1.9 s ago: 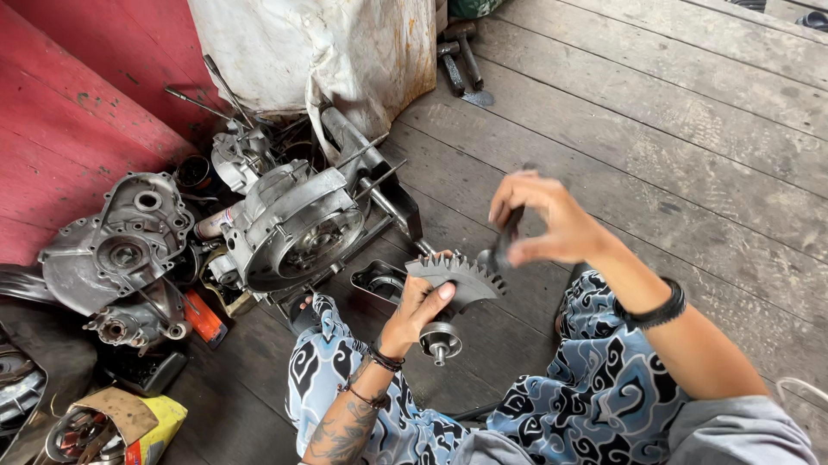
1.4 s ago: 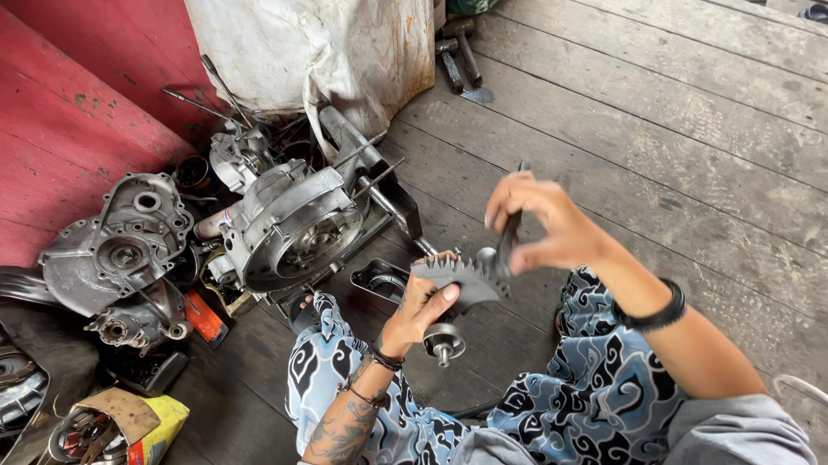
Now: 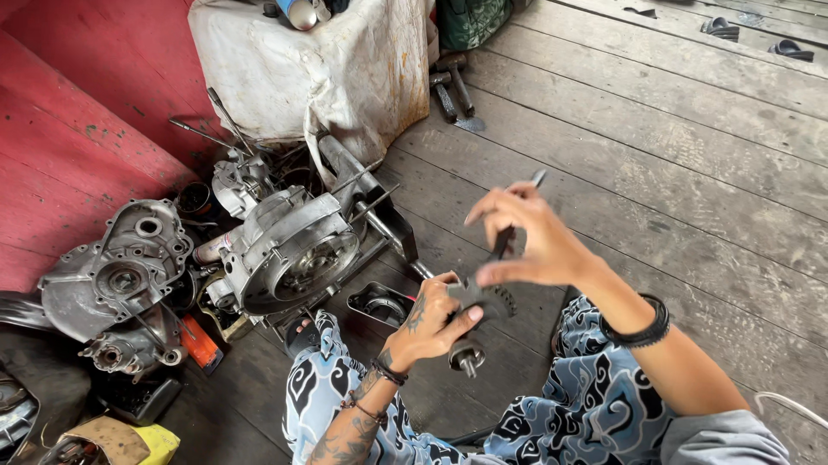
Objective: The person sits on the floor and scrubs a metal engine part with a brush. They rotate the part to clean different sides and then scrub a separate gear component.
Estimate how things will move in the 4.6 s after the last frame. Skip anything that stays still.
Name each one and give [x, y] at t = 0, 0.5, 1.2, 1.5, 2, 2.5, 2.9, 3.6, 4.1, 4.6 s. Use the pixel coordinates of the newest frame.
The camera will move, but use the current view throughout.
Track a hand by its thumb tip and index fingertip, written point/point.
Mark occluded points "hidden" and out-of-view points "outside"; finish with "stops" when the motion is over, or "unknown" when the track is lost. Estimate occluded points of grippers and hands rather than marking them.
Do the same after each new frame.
metal sector gear with shaft: [475, 310] [479, 317] [455, 279] [464, 279] [463, 282] [466, 292] [445, 292] [427, 278] [435, 282] [443, 278]
black wire brush: [506, 238] [505, 242] [514, 228] [510, 257] [533, 229] [533, 216] [522, 215] [502, 240] [523, 210] [519, 223]
left hand: [484, 316]/[457, 326] [486, 317]/[455, 328] [469, 283]/[456, 274] [458, 271]/[455, 262] [449, 266]/[454, 262] [456, 274]/[462, 268] [461, 295]/[458, 278] [427, 268]/[457, 293] [435, 276]/[457, 297] [448, 270]/[467, 296]
right hand: [475, 288]/[471, 228] [480, 297]/[471, 227] [475, 270]/[487, 213] [455, 318]/[470, 252] [480, 273]/[505, 212] [491, 265]/[512, 200] [504, 236]/[507, 205] [497, 261]/[486, 200] [495, 247]/[501, 183] [489, 254]/[494, 201]

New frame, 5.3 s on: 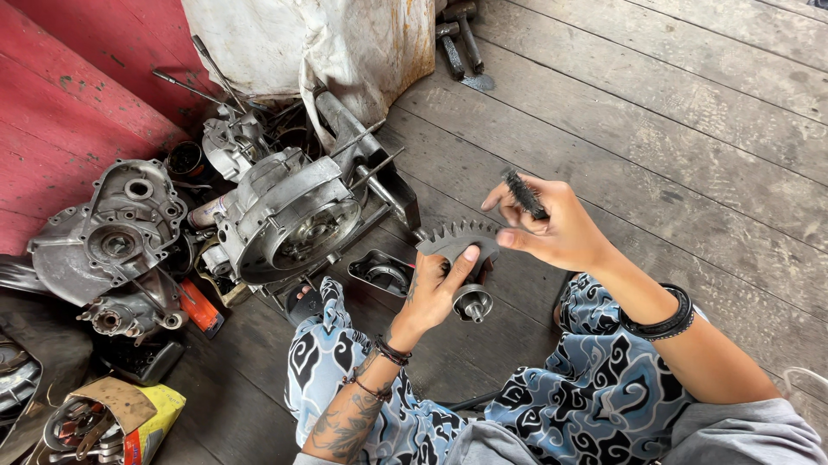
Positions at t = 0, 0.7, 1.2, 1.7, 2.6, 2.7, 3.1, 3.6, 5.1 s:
metal sector gear with shaft: [462, 253] [470, 240] [478, 250] [410, 238] [434, 238] [437, 240] [444, 232] [440, 230] [428, 232]
black wire brush: [528, 200] [527, 216] [517, 249] [516, 204] [492, 239] [508, 220] [493, 235] [500, 233] [480, 240]
left hand: [478, 253]/[481, 262] [425, 217]/[462, 212] [490, 271]/[488, 227] [375, 207]/[411, 191] [425, 228]/[443, 202] [431, 221]/[455, 189] [422, 209]/[462, 215] [424, 201]/[444, 202] [409, 193]/[448, 200]
right hand: [493, 238]/[489, 207] [481, 205]/[483, 223] [477, 224]/[486, 246] [483, 238]/[485, 193] [471, 244]/[484, 251] [491, 217]/[503, 220] [470, 239]/[476, 237] [483, 231]/[492, 227] [467, 248]/[475, 243]

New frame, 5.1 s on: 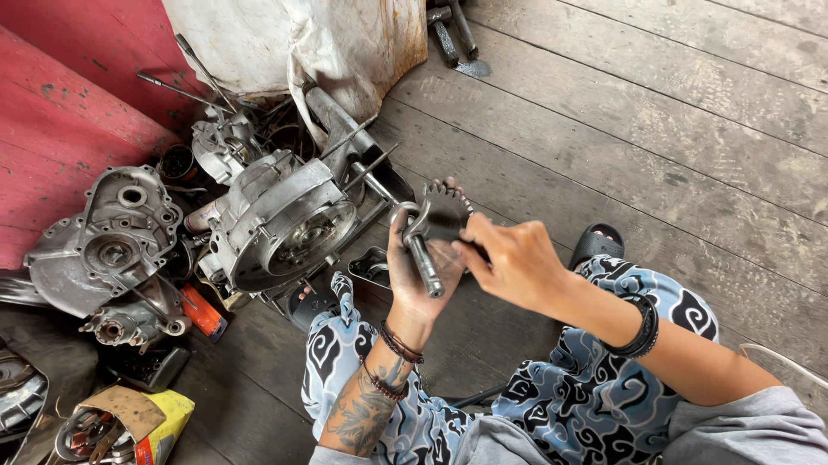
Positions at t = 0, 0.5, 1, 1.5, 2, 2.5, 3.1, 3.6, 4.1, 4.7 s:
metal sector gear with shaft: [424, 235] [426, 231] [422, 234] [422, 236] [413, 240] [420, 250] [425, 251] [428, 246] [428, 253] [426, 269]
black wire brush: [479, 240] [485, 238] [490, 233] [484, 236] [472, 242] [518, 199] [499, 224] [503, 234] [500, 239] [521, 276]
left hand: [403, 195]/[443, 201] [406, 203]/[441, 192] [396, 203]/[434, 186] [406, 221]/[439, 194] [406, 225]/[418, 188] [421, 234]/[429, 192] [386, 222]/[446, 192] [397, 225]/[454, 196] [393, 217]/[451, 203] [379, 233]/[452, 223]
right hand: [466, 248]/[473, 243] [471, 241]/[476, 236] [476, 231]/[482, 228] [471, 240]/[477, 239] [463, 247]/[468, 244] [471, 218]/[474, 214] [455, 251]/[465, 241] [457, 260]/[469, 253] [463, 265]/[479, 259] [511, 338]/[525, 286]

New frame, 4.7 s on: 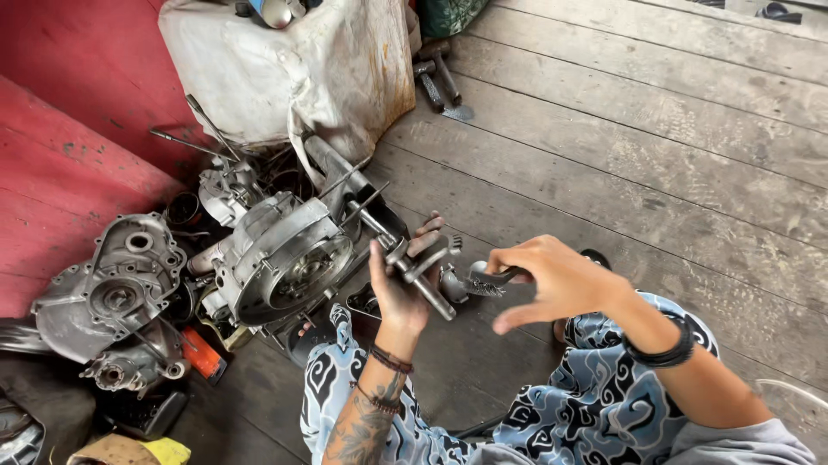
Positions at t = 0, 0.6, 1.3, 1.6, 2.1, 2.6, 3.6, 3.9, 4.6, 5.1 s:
metal sector gear with shaft: [414, 273] [445, 310] outside outside outside outside outside outside outside outside
black wire brush: [502, 276] [512, 329] [558, 450] [615, 432] outside outside [681, 463] [678, 464] [683, 451] [708, 462]
left hand: [370, 239]/[438, 230] [424, 318]/[412, 257] outside outside outside outside outside outside outside outside
right hand: [493, 333]/[505, 286] [495, 323]/[477, 316] outside [575, 425]/[581, 364] outside outside outside outside outside outside

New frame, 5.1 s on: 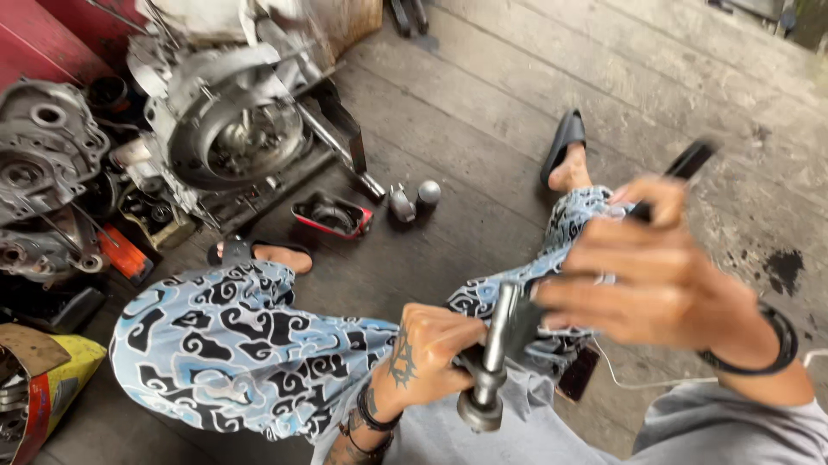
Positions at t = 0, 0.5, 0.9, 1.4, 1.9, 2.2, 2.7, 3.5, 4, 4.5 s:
metal sector gear with shaft: [492, 366] [481, 366] [471, 371] [463, 374] [465, 379] [469, 386] [478, 375] [467, 350] [467, 306] [444, 269]
black wire brush: [608, 245] [591, 251] [621, 226] [617, 239] [579, 249] [630, 264] [587, 282] [590, 247] [575, 219] [638, 166]
left hand: [476, 355]/[461, 356] [513, 372]/[489, 365] [512, 378]/[491, 372] [507, 392]/[477, 380] [503, 397]/[485, 381] [507, 390]/[500, 385] [508, 367]/[507, 363] [501, 336]/[484, 339] [499, 291]/[482, 295] [480, 252]/[456, 258]
right hand: [539, 313]/[536, 302] [530, 319]/[527, 306] [547, 290]/[553, 268] [547, 295]/[548, 290] [521, 317]/[519, 309] [607, 300]/[606, 258] [549, 315]/[565, 300] [575, 288]/[580, 246] [531, 240]/[552, 212] [688, 129]/[666, 136]

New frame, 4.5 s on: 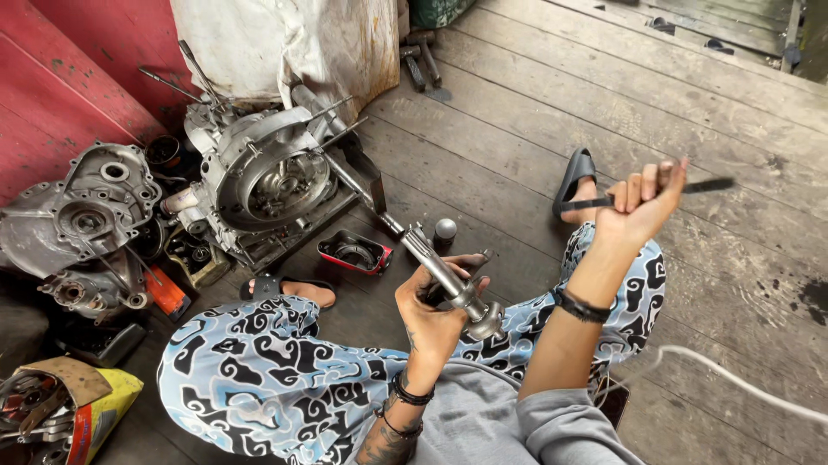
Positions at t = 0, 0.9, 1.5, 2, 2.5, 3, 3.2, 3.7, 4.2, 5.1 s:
metal sector gear with shaft: [459, 292] [489, 310] [482, 313] [482, 312] [491, 324] [505, 316] [508, 319] [519, 325] [503, 317] [513, 323]
black wire brush: [642, 195] [552, 238] [494, 230] [566, 270] [581, 272] [575, 279] [604, 273] [601, 289] [630, 275] [594, 286]
left hand: [492, 275]/[470, 281] [499, 300]/[484, 286] [483, 307]/[480, 301] [480, 309]/[467, 318] [486, 327]/[471, 329] [498, 309]/[475, 319] [494, 306]/[484, 315] [492, 305]/[493, 316] [483, 298]/[475, 313] [490, 296]/[485, 317]
right hand: [684, 160]/[664, 167] [516, 283]/[474, 273] [496, 295]/[444, 231] [523, 288]/[545, 276] [544, 294]/[561, 278] [533, 295]/[553, 286] [557, 296]/[586, 283] [542, 313]/[578, 306] [586, 302]/[602, 288] [535, 316]/[580, 308]

